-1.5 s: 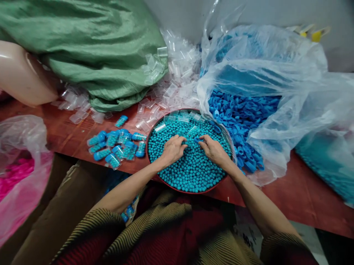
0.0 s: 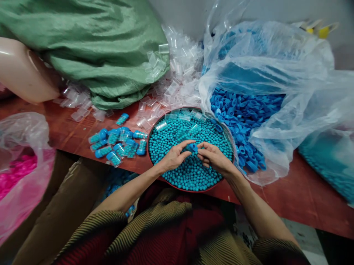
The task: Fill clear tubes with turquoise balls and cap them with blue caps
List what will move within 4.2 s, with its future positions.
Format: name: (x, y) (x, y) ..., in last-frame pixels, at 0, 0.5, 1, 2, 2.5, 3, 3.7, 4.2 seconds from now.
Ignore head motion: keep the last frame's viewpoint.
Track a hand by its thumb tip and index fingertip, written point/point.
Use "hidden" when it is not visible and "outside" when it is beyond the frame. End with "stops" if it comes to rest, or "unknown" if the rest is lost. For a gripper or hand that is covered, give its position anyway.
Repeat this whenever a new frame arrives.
clear tube of turquoise balls: (189, 149) (189, 150) (190, 152) (188, 149) (187, 152) (136, 142) (136, 150) (136, 150)
blue cap: (194, 147) (192, 149) (192, 150) (190, 147) (188, 148) (138, 137) (139, 143) (139, 143)
blue cap: hidden hidden hidden hidden hidden hidden (205, 137) (202, 146)
left hand: (190, 153)/(195, 141) (192, 155)/(193, 144) (194, 156)/(195, 144) (192, 152)/(191, 142) (193, 151)/(191, 147) (138, 141)/(137, 133) (183, 141)/(183, 133) (185, 143)/(185, 140)
right hand: (196, 150)/(197, 149) (195, 153)/(194, 152) (195, 154)/(194, 155) (188, 156)/(187, 143) (180, 164)/(186, 144) (213, 132)/(216, 127) (214, 139)/(206, 132) (204, 149)/(205, 147)

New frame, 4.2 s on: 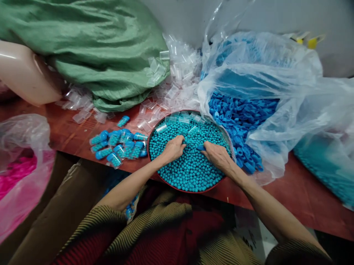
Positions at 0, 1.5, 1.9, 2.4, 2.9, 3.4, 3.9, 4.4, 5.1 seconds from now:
clear tube of turquoise balls: (184, 141) (185, 149) (187, 146) (186, 152) (123, 138) (127, 140) stops
blue cap: (201, 148) (190, 149) (190, 145) (187, 149) (127, 134) stops
clear tube of turquoise balls: hidden (193, 131) (193, 131) (193, 131) (194, 131) (194, 138) (188, 142) (186, 145) (183, 146)
left hand: (184, 145)/(185, 142) (190, 153)/(190, 144) (192, 153)/(191, 138) (192, 153)/(191, 147) (133, 139)/(128, 129) (191, 143)/(192, 131) (192, 146)/(192, 142) (191, 146)/(189, 144) (188, 148)/(187, 145)
right hand: (203, 151)/(204, 149) (196, 153)/(191, 146) (190, 149)/(186, 140) (178, 163)/(186, 143) (197, 133)/(197, 128) (197, 140)/(197, 142) (217, 124)/(215, 120) (218, 124)/(219, 122) (215, 131)/(211, 132)

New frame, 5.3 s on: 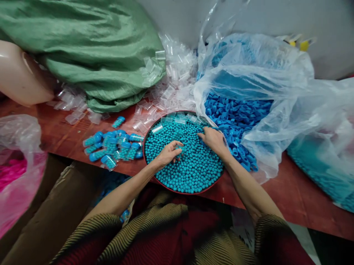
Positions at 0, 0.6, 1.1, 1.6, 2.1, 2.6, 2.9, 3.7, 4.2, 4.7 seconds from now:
clear tube of turquoise balls: (179, 147) (178, 150) (179, 152) (179, 154) (180, 154) (156, 148) (120, 140) hidden hidden hidden
blue cap: (201, 137) (183, 146) (183, 149) (184, 152) (182, 150) (160, 146) (124, 136) hidden hidden hidden
clear tube of turquoise balls: hidden hidden hidden hidden hidden hidden hidden (179, 136) (181, 139) (181, 143)
blue cap: hidden hidden hidden hidden hidden hidden hidden (206, 137) (204, 140) (194, 149)
left hand: (185, 149)/(183, 146) (184, 150)/(184, 144) (185, 152)/(185, 145) (185, 156)/(185, 149) (187, 155)/(187, 148) (161, 149)/(162, 142) (127, 142)/(123, 133) (181, 138)/(181, 135) (183, 142)/(182, 142) (181, 145)/(182, 144)
right hand: (201, 133)/(203, 133) (187, 150)/(180, 145) (188, 153)/(181, 152) (190, 148)/(188, 139) (175, 165)/(181, 141) (182, 151)/(184, 138) (215, 137)/(205, 133) (216, 136)/(210, 134) (206, 141)/(205, 143) (195, 146)/(193, 147)

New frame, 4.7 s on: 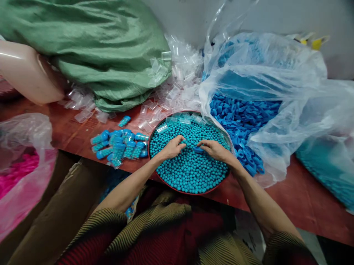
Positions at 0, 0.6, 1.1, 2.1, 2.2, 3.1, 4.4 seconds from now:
clear tube of turquoise balls: (185, 144) (187, 146) (188, 146) (187, 151) (188, 152) (123, 141) hidden
blue cap: (198, 149) (192, 143) (191, 144) (189, 147) (190, 148) (128, 136) hidden
left hand: (185, 145)/(186, 144) (191, 148)/(191, 140) (192, 150)/(192, 140) (191, 153)/(192, 143) (192, 152)/(192, 144) (126, 140)/(126, 132) (164, 131)/(167, 128)
right hand: (199, 146)/(197, 148) (196, 144)/(192, 143) (196, 145)/(191, 146) (182, 165)/(187, 142) (182, 163)/(187, 143) (164, 168)/(156, 160) (184, 146)/(180, 142)

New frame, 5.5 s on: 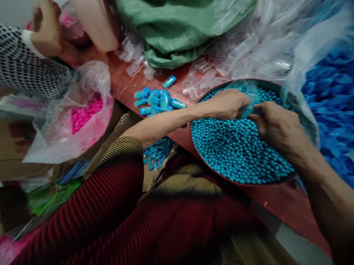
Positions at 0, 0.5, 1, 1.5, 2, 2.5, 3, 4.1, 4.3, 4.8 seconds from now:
bunch of clear tubes: (246, 110) (231, 131) (226, 124) (225, 117) (231, 119) (226, 104) (226, 104) (242, 106) (240, 103) (236, 116)
left hand: (244, 104)/(232, 112) (224, 134)/(224, 128) (221, 138)/(228, 133) (218, 135)/(223, 128) (223, 136)/(231, 121) (220, 127)/(224, 116) (220, 119)/(231, 107) (227, 124)/(237, 115) (227, 123)/(238, 112) (225, 129)/(235, 114)
right hand: (250, 113)/(249, 113) (251, 130)/(245, 127) (236, 120)/(229, 116) (225, 119)/(229, 116) (238, 118)/(229, 118) (232, 103)/(230, 104) (232, 103)/(224, 103) (244, 107)/(244, 103) (244, 107)/(239, 105) (245, 113)/(237, 112)

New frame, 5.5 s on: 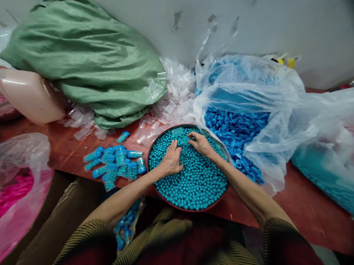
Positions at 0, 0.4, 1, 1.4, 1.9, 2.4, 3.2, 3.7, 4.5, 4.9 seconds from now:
bunch of clear tubes: (180, 151) (184, 152) (183, 153) (182, 155) (184, 157) (185, 160) (182, 163) (180, 160) (184, 161) (171, 158)
left hand: (181, 165)/(182, 151) (182, 166)/(185, 147) (183, 163)/(185, 141) (183, 167)/(185, 142) (184, 169)/(189, 146) (183, 170)/(185, 154) (182, 174)/(183, 160) (181, 174)/(183, 155) (183, 169)/(187, 150) (170, 167)/(174, 148)
right hand: (188, 142)/(185, 138) (186, 148)/(184, 146) (188, 150)/(183, 147) (185, 150)/(184, 151) (187, 153)/(188, 154) (201, 156)/(202, 157) (186, 157)/(183, 155) (181, 146)/(178, 140) (194, 180)/(188, 166) (190, 168)/(184, 157)

